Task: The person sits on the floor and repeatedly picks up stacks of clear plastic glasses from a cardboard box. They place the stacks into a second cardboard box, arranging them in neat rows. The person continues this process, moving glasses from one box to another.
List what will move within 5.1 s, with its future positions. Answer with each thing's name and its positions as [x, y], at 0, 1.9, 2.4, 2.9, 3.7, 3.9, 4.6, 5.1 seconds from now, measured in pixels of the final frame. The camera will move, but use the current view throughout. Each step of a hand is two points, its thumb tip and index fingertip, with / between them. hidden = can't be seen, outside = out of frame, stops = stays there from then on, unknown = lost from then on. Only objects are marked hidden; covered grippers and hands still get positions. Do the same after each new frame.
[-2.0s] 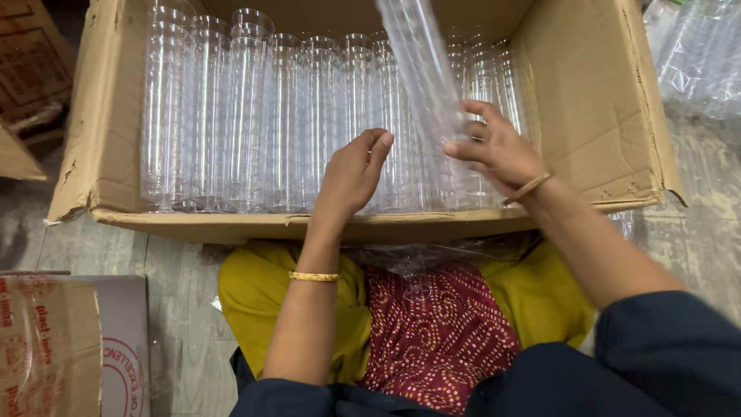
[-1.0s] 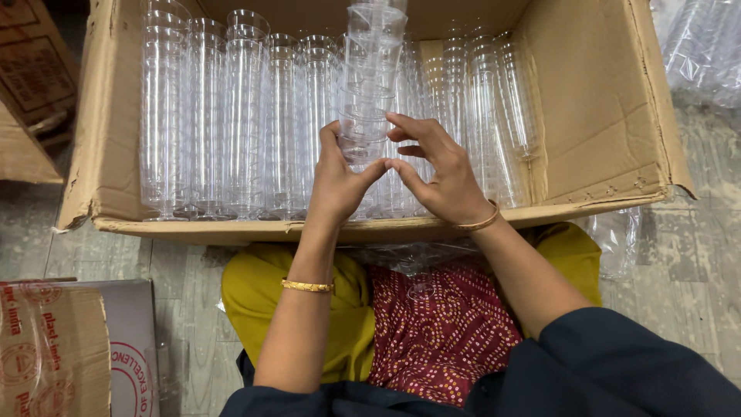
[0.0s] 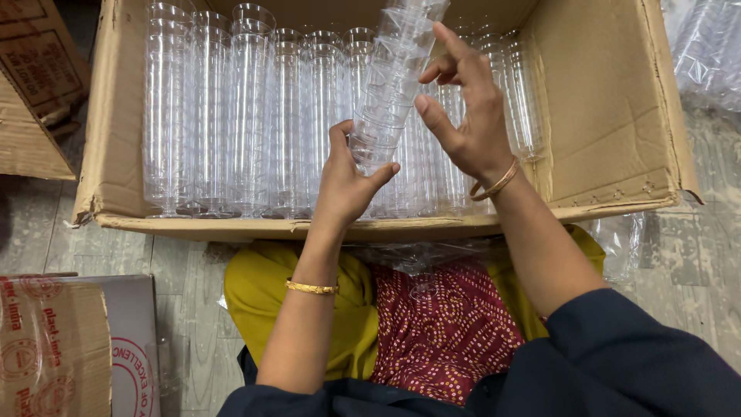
tall stack of clear plastic glasses: [394, 79] [392, 68] [373, 77] [209, 79] [214, 105] stops
stack of clear plastic glasses: hidden hidden [590, 4] [558, 49] [412, 92] [384, 78] [389, 72] [392, 86]
slim stack of clear plastic glasses: hidden hidden hidden hidden hidden [453, 124] [460, 104] [544, 112]
left hand: [397, 166]/[356, 126] [358, 164]/[314, 108] [352, 161]/[305, 117] [238, 152]/[171, 128] [411, 156]/[374, 116] [398, 141]/[355, 107] [398, 136]/[352, 103] [401, 148]/[355, 114]

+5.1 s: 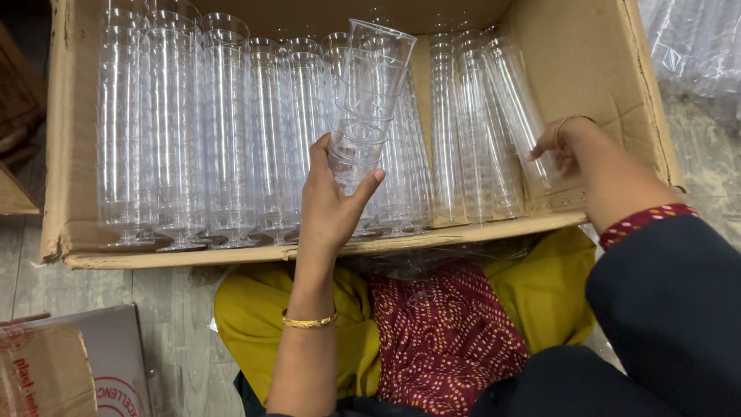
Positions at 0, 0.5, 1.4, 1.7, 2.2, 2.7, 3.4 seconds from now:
stack of clear plastic glasses: [368, 104] [367, 96] [382, 96] [384, 98] [386, 100] [384, 96] [388, 87]
short stack of clear plastic glasses: hidden hidden hidden hidden [471, 107] [471, 107] [445, 71]
left hand: [382, 171]/[330, 135] [376, 166]/[324, 125] [389, 161]/[341, 119] [390, 162]/[342, 121] [390, 166]/[342, 125] [387, 168]/[337, 124] [387, 144]/[339, 107]
right hand: [521, 158]/[548, 161] [493, 82]/[487, 55] [513, 63]/[511, 48] [522, 62]/[506, 51] [443, 121]/[451, 129] [430, 167]/[453, 164] [423, 51]/[434, 61]

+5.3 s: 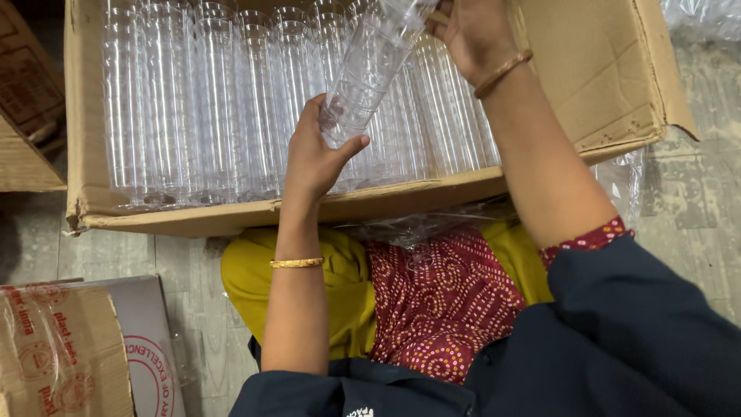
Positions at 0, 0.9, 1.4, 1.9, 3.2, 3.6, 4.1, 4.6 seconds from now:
stack of clear plastic glasses: [368, 75] [374, 58] [331, 45] [357, 45] [442, 46] [408, 71] [380, 60] [269, 70]
single clear plastic glass: hidden hidden hidden hidden hidden [495, 2] outside [517, 9]
left hand: [368, 141]/[331, 97] [383, 142]/[358, 99] [366, 119]/[332, 91] [371, 126]/[331, 93] [365, 144]/[340, 87] [325, 152]/[298, 93] [328, 148]/[285, 91] [291, 126]/[242, 109]
right hand: outside [377, 127]/[370, 61] [370, 120]/[364, 70] [375, 120]/[371, 86] outside outside outside [529, 3]/outside

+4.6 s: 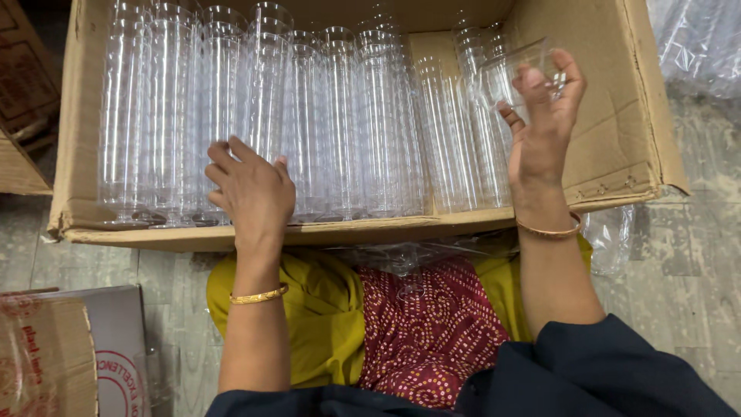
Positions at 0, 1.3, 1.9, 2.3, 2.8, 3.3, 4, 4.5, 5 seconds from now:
stack of clear plastic glasses: [264, 98] [272, 114] stops
single clear plastic glass: [518, 79] [365, 114] [360, 116] [363, 126] [398, 164] hidden hidden hidden hidden
long stack of clear plastic glasses: [484, 116] [482, 113] [459, 107] [434, 96] [420, 74] [373, 85] [369, 80] [358, 80] [367, 79]
left hand: [282, 162]/[232, 141] [381, 155]/[344, 113] [393, 156]/[354, 124] [388, 158]/[346, 123] [410, 197]/[387, 153] [391, 171]/[365, 140] [388, 175]/[345, 106] [382, 166]/[328, 116] [379, 165]/[331, 115]
right hand: [531, 78]/[555, 54] [476, 182]/[495, 173] [458, 165]/[479, 159] [451, 173]/[455, 131] [415, 113]/[422, 45] [377, 153]/[387, 84] [379, 165]/[387, 89] [375, 165]/[374, 126] [381, 148]/[382, 120]

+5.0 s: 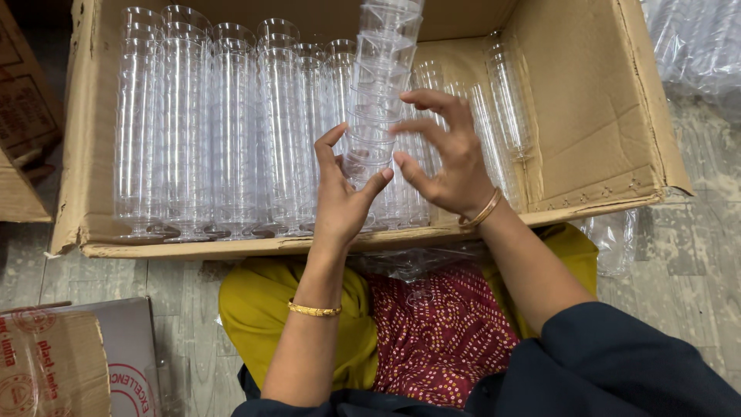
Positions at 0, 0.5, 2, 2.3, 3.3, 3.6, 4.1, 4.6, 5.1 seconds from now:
long stack of clear plastic glasses: [380, 90] [386, 91] [299, 81] [218, 87] [240, 120] stops
short stack of clear plastic glasses: hidden hidden [527, 19] [462, 76] [365, 88] [349, 79] [359, 77] [366, 77] [367, 79]
left hand: [392, 173]/[343, 126] [391, 174]/[346, 127] [336, 158]/[270, 116] [263, 167]/[195, 142] [400, 165]/[352, 123] [392, 151]/[336, 113] [391, 147]/[342, 110] stops
right hand: [395, 157]/[396, 130] [398, 91]/[414, 45] outside [429, 145]/[460, 106] [414, 182]/[404, 136] [485, 111]/[475, 92] [436, 73]/[430, 53] [436, 78]/[431, 66] [453, 74]/[432, 64]

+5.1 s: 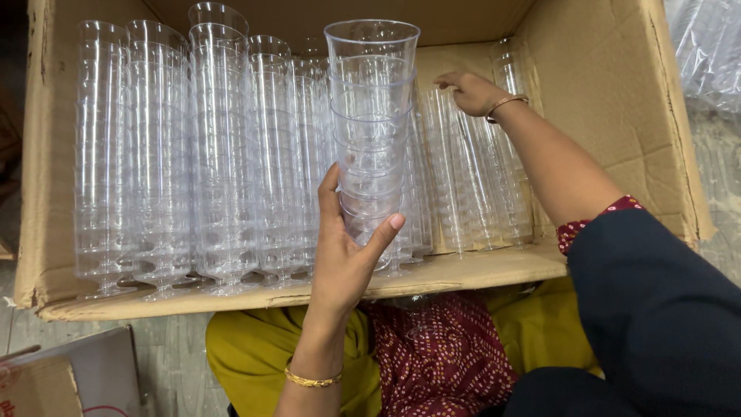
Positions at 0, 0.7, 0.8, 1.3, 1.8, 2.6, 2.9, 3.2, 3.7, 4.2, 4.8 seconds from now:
short stack of clear plastic glasses: [370, 133] [373, 129] [372, 127] [354, 132] [365, 137] [476, 170] [395, 143] [411, 141] [424, 142] [443, 143] [464, 145]
nested stack of clear plastic glasses: [446, 168] [446, 168] [446, 168] [444, 166] [461, 84] [530, 120] hidden hidden hidden hidden hidden
left hand: [400, 217]/[342, 162] [402, 214]/[345, 159] [402, 214]/[344, 160] [389, 219]/[340, 167] [400, 224]/[347, 180] [480, 265]/[451, 175] [429, 240]/[372, 172] [421, 235]/[365, 175] [418, 233]/[366, 183] [422, 238]/[372, 187] [425, 244]/[380, 191]
right hand: [460, 93]/[437, 81] [464, 92]/[451, 82] [462, 99]/[463, 97] [434, 218]/[471, 182] [466, 168]/[483, 123] [489, 255]/[470, 173] [455, 239]/[461, 183] [429, 255]/[428, 208] [438, 248]/[445, 198] [467, 213]/[487, 144] [565, 131]/[593, 64]

